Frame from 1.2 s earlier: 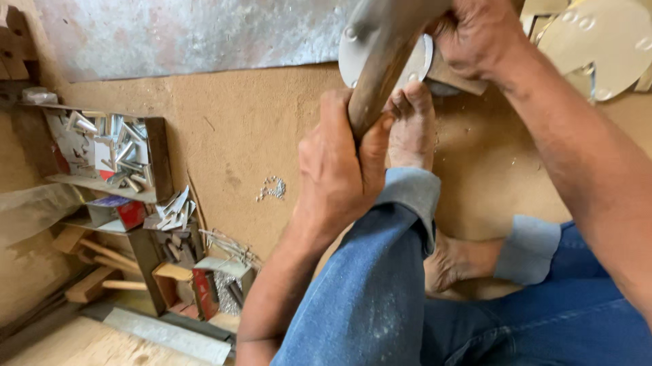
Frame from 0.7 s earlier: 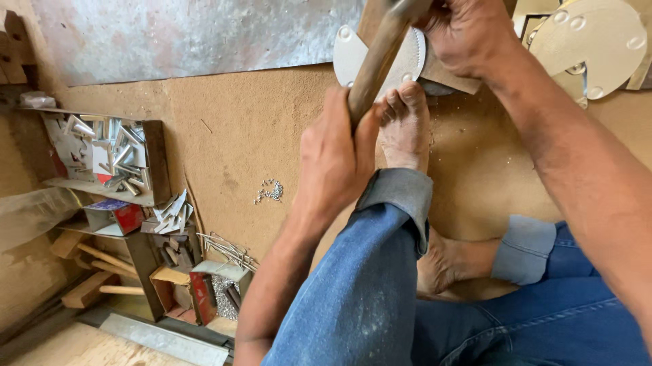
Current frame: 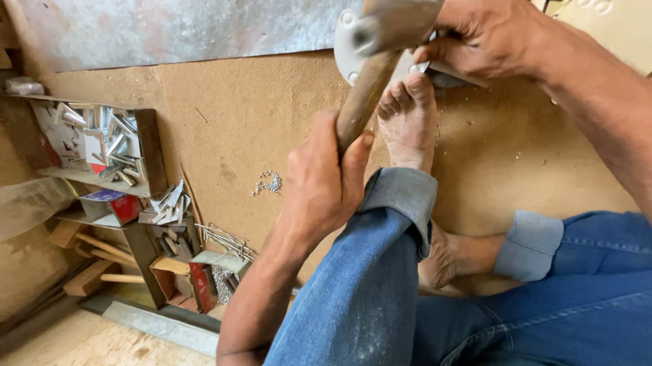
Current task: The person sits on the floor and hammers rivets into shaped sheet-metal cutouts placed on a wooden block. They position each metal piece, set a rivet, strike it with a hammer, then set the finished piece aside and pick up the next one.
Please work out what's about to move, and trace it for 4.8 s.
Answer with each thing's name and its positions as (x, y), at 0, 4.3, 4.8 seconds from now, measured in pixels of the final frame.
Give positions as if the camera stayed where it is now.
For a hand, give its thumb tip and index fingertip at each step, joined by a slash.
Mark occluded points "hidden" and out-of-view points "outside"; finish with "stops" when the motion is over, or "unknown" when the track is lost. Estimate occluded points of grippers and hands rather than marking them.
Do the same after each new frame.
wooden-handled steel hammer: (367, 89) (335, 183) (335, 183)
notched round sheet-metal cutout: (375, 46) (404, 37) (405, 31)
steel punch: hidden outside (447, 15)
left hand: (369, 137)/(347, 122) (380, 68)/(359, 43) (382, 76)/(358, 59)
right hand: (420, 53)/(409, 47) outside (428, 27)/(437, 23)

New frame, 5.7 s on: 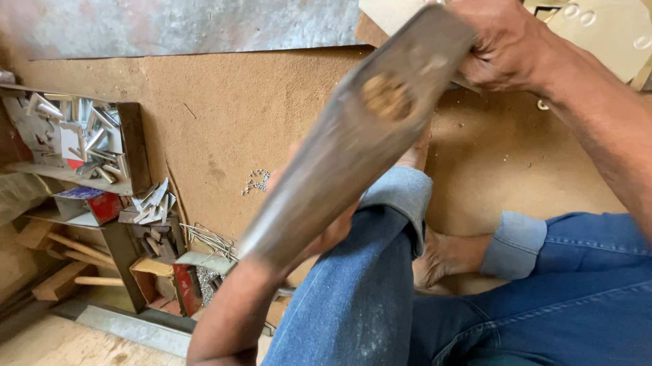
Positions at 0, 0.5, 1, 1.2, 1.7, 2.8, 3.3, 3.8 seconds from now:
wooden-handled steel hammer: (351, 142) (377, 77) (385, 71) (378, 83) (392, 79) (383, 73) (395, 69) (391, 47)
left hand: (362, 155)/(342, 126) (374, 126)/(357, 100) (377, 119)/(358, 100) (377, 118)/(357, 98) (377, 111)/(356, 85) (387, 96)/(363, 73) (401, 81)/(373, 56) (387, 86)/(366, 72)
right hand: (432, 58)/(430, 53) (427, 55)/(427, 46) (432, 42)/(423, 37) (429, 38)/(420, 29) (430, 33)/(413, 33) unknown

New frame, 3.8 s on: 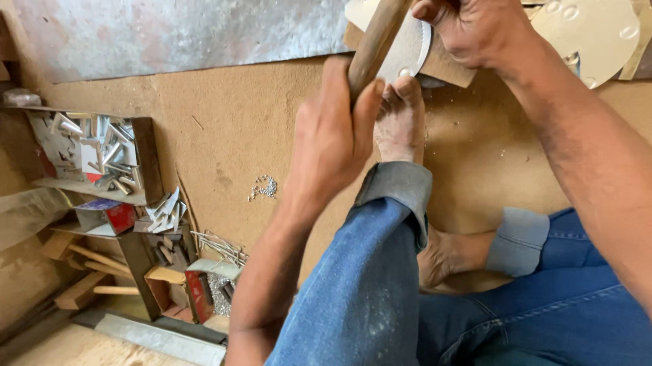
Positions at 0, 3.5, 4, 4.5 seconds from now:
wooden-handled steel hammer: (373, 49) (370, 47) (372, 50) (331, 165)
left hand: (378, 88)/(358, 76) (384, 72)/(356, 63) (375, 77)/(353, 67) (331, 137)/(313, 122)

